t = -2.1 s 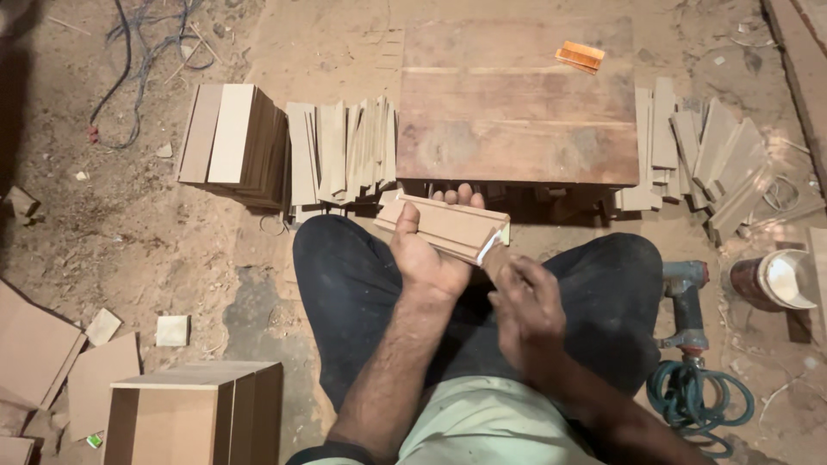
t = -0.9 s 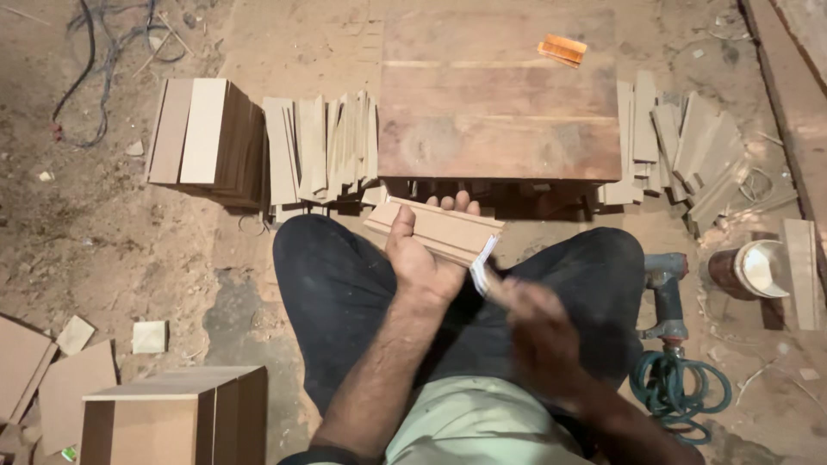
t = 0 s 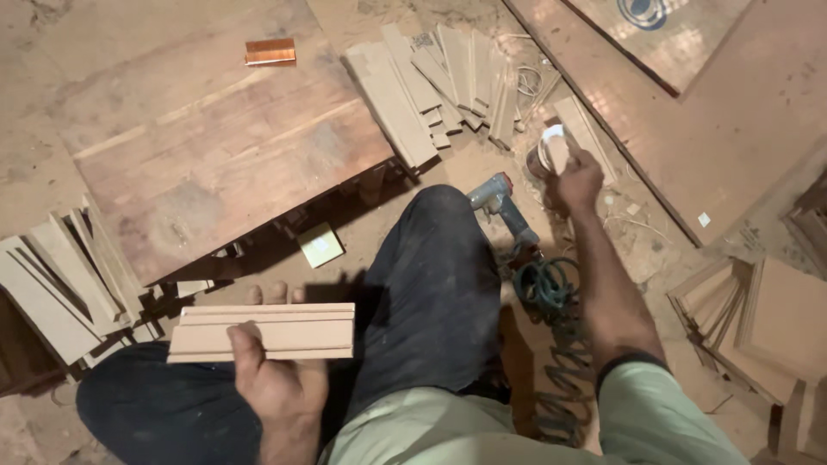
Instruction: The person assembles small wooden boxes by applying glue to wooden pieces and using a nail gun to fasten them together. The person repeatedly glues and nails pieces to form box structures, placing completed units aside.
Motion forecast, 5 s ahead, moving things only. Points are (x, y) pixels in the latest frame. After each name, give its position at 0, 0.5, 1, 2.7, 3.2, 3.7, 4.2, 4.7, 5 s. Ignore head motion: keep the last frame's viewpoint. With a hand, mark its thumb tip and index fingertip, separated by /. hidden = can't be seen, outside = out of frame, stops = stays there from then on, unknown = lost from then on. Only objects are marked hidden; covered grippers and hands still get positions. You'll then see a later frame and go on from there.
grooved wooden end piece: (264, 332) (294, 304) (231, 239) (189, 257) (189, 257) (189, 257) (189, 257) (189, 257) (259, 209)
wooden glue spreader stick: (557, 152) (574, 158) stops
thin square MDF panel: hidden hidden hidden outside outside outside (213, 286) (301, 105) (196, 153)
left hand: (228, 332)/(256, 290) (276, 308)/(283, 272) (308, 281)/(273, 249) outside outside outside (140, 362)/(142, 343) (263, 271)/(266, 261) (161, 213)/(146, 194)
right hand: (572, 157)/(569, 142) (505, 141)/(506, 128) (298, 240)/(261, 203) unknown

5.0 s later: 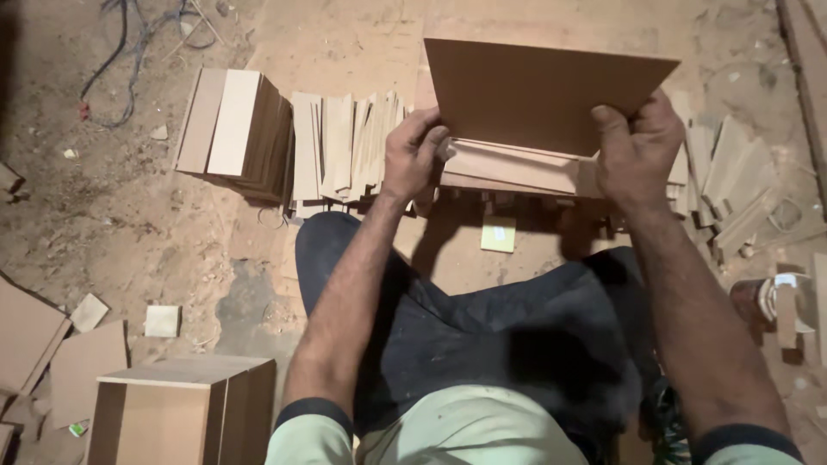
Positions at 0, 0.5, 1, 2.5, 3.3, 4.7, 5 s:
thin square MDF panel: (536, 97) (543, 85) (552, 98) (542, 86) (537, 89) (561, 107) (561, 107)
long wooden side strip: hidden hidden hidden (661, 163) (681, 134) (643, 134) (644, 129)
left hand: (442, 126)/(446, 105) (448, 124)/(452, 118) (451, 126)/(456, 116) (444, 116)/(448, 112) (448, 118)/(449, 115) (350, 156)/(336, 160) (351, 160)/(335, 158)
right hand: (601, 104)/(610, 97) (599, 97)/(607, 86) (605, 116)/(608, 118) (656, 222)/(685, 187) (606, 178)/(614, 153) (608, 170)/(612, 148) (617, 171)/(620, 139)

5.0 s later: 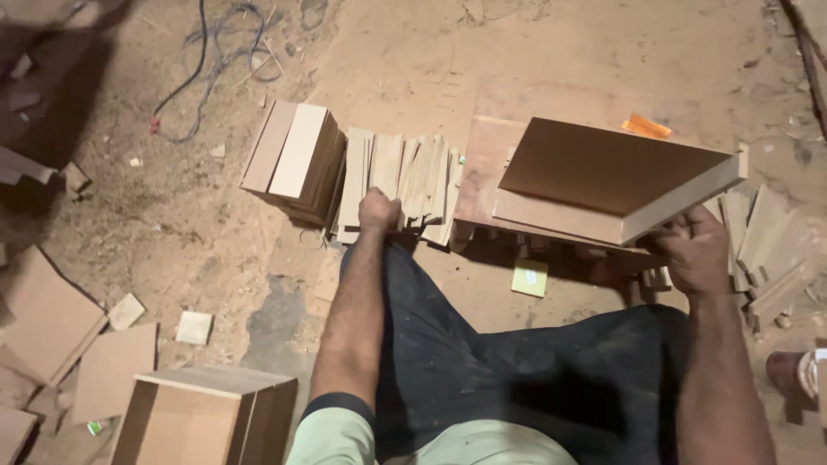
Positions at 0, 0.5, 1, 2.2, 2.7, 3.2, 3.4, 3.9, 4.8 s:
thin square MDF panel: (607, 165) (607, 165) (607, 165) (607, 165) (589, 160) (581, 164) stops
long wooden side strip: (681, 198) (672, 205) (671, 201) (662, 201) (663, 184) (650, 189) stops
long wooden side strip: (385, 168) (417, 144) (431, 149) (508, 167) (501, 161) (518, 157) stops
left hand: (397, 198)/(382, 195) (396, 198)/(409, 172) (461, 204)/(456, 171) (499, 222)/(500, 168) (491, 226)/(489, 169) (476, 218)/(458, 165) (449, 256)/(451, 244) (440, 294)/(443, 289) (427, 247)/(432, 243)
right hand: (653, 234)/(657, 205) (662, 230)/(668, 205) (645, 252)/(651, 210) (627, 254)/(639, 215) (622, 251)/(633, 203) (641, 262)/(654, 241) (560, 280)/(556, 270) (637, 137)/(632, 125) (789, 270)/(764, 257)

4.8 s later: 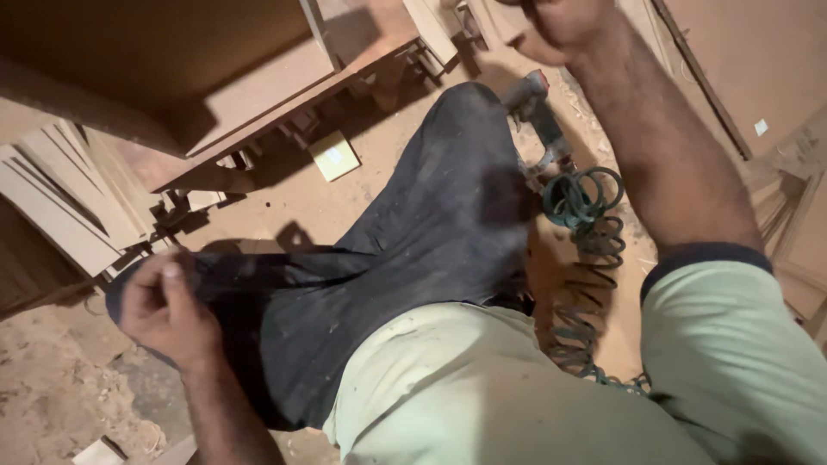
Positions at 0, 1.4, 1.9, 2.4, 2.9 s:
grooved wooden end piece: (499, 19) (57, 9) (73, 15) outside outside
long wooden side strip: (318, 26) (318, 26) (318, 26) (325, 12) (342, 18)
long wooden side strip: (84, 110) (61, 93) (62, 86) (76, 131) (107, 128)
left hand: (170, 263)/(172, 254) (56, 76)/outside (61, 72)/outside (65, 80)/outside (93, 65)/outside
right hand: outside/(458, 0) (192, 11)/outside outside outside outside

